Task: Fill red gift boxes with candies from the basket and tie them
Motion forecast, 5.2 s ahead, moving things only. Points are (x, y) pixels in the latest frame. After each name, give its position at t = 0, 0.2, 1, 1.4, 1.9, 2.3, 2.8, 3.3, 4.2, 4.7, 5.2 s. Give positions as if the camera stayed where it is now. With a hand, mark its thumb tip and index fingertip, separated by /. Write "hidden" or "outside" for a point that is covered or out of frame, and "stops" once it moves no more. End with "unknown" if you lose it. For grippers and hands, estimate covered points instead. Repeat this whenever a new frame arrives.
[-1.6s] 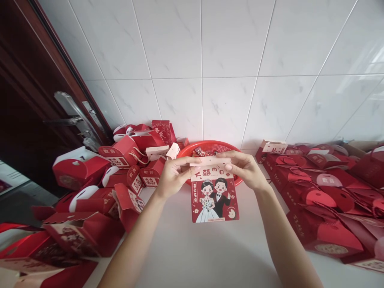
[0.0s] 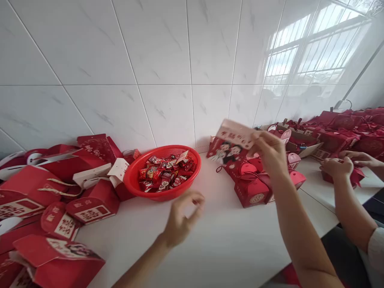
red gift box with cartoon bride and groom and cream top: (230, 146) (274, 127) (268, 142) (258, 144) stops
red gift box with couple portrait and red border: (59, 262) (59, 262) (59, 262) (59, 262) (68, 267) (128, 229) (160, 247) (155, 245) (163, 235) (168, 215) (169, 214)
left hand: (204, 205)/(205, 206) (235, 273)/(241, 273) (235, 273)/(240, 272) (143, 222)/(153, 212) (36, 251)/(60, 238) (125, 197)/(132, 201) (159, 215)/(151, 210) (147, 207)/(152, 204) (154, 205)/(161, 210) (159, 197)/(165, 196) (142, 174)/(146, 174)
right hand: (251, 135)/(251, 140) (289, 121)/(289, 125) (273, 131)/(278, 126) (212, 147)/(208, 146) (161, 216)/(158, 221) (146, 199)/(147, 193) (162, 199)/(160, 199) (162, 200)/(165, 201) (167, 204)/(178, 203) (170, 189)/(181, 192) (182, 166)/(188, 174)

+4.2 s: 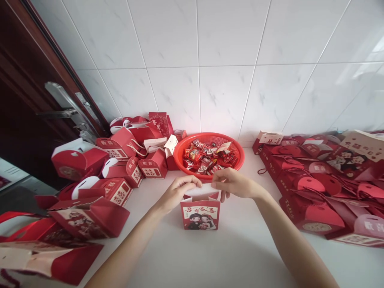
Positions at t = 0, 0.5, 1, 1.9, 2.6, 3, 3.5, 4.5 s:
red gift box with couple portrait and red border: (200, 212) (207, 197) stops
bunch of red and yellow wrapped candies: hidden hidden hidden hidden (231, 143) (231, 146) (232, 145) (240, 142)
left hand: (196, 182)/(200, 189) (201, 177)/(206, 178) (191, 152)/(192, 152) (214, 139)/(213, 138) (230, 154)/(229, 136) (227, 146)/(228, 148) (226, 147)/(224, 154) (215, 145)/(214, 147)
right hand: (209, 186)/(218, 189) (213, 173)/(222, 180) (231, 155)/(233, 164) (249, 142)/(248, 148) (233, 143)/(231, 144) (232, 144)/(227, 145) (234, 141)/(228, 144) (240, 140)/(241, 140)

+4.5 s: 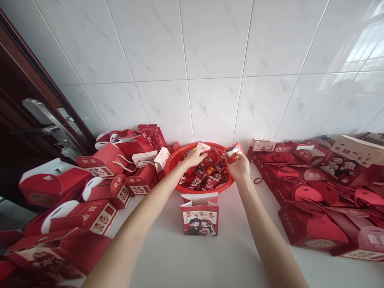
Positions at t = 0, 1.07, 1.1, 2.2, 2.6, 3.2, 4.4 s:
bunch of red and yellow wrapped candies: (233, 153) (233, 154) (233, 154) (225, 151) (226, 150) (225, 151) (228, 149)
left hand: (208, 156)/(208, 158) (204, 167)/(213, 165) (204, 168)/(214, 166) (222, 157)/(221, 152) (217, 150)/(217, 151) (219, 150)/(219, 149) (211, 157)/(212, 145)
right hand: (233, 150)/(235, 151) (234, 149)/(235, 150) (234, 149)/(235, 150) (222, 152)/(225, 149) (222, 151)/(224, 148) (219, 153)/(222, 150) (223, 149)/(225, 149)

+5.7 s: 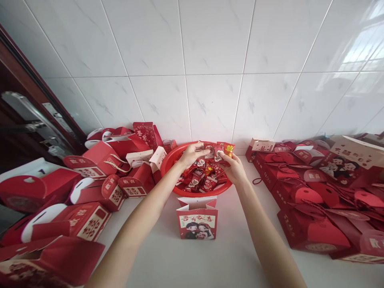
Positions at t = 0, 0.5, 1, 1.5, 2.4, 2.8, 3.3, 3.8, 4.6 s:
left hand: (211, 151)/(211, 146) (213, 153)/(210, 147) (214, 154)/(212, 150) (212, 154)/(213, 155) (192, 159)/(192, 159) (210, 184)/(210, 181) (214, 192)/(213, 180) (219, 186)/(220, 180) (202, 155)/(206, 147)

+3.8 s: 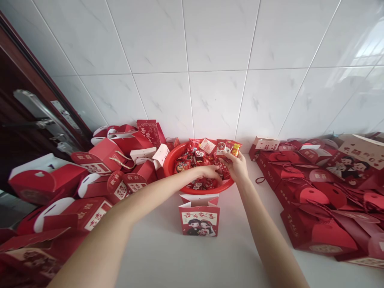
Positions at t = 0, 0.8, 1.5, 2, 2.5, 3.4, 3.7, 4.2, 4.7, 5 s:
left hand: (222, 184)/(222, 178) (205, 153)/(209, 144) (206, 191)/(216, 181) (210, 172)/(215, 164) (200, 185)/(205, 183) (197, 179)/(199, 178) (205, 161)/(203, 160) (199, 155)/(202, 152) (187, 161)/(194, 162) (181, 164)/(191, 165)

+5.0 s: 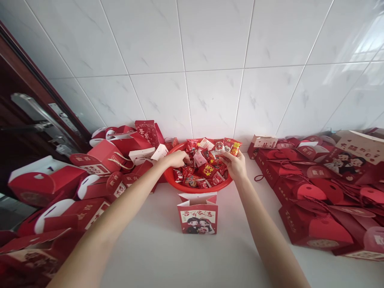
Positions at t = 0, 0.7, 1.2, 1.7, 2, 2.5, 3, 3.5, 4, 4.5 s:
bunch of red and yellow wrapped candies: (227, 147) (227, 147) (227, 148) (210, 153) (210, 157) (202, 172) (203, 172) (210, 171) (206, 177) (207, 172)
left hand: (180, 164)/(190, 164) (184, 173)/(188, 174) (191, 166)/(195, 166) (195, 160)/(197, 148) (193, 174)/(194, 156) (187, 195)/(193, 192) (192, 200)/(196, 188) (193, 205)/(195, 184) stops
right hand: (221, 150)/(227, 147) (221, 150)/(226, 147) (221, 151)/(226, 148) (212, 158)/(212, 152) (209, 164)/(210, 154) (200, 187)/(199, 170) (199, 185)/(199, 173) (204, 189)/(203, 176) (202, 192)/(199, 178) (206, 185)/(203, 175)

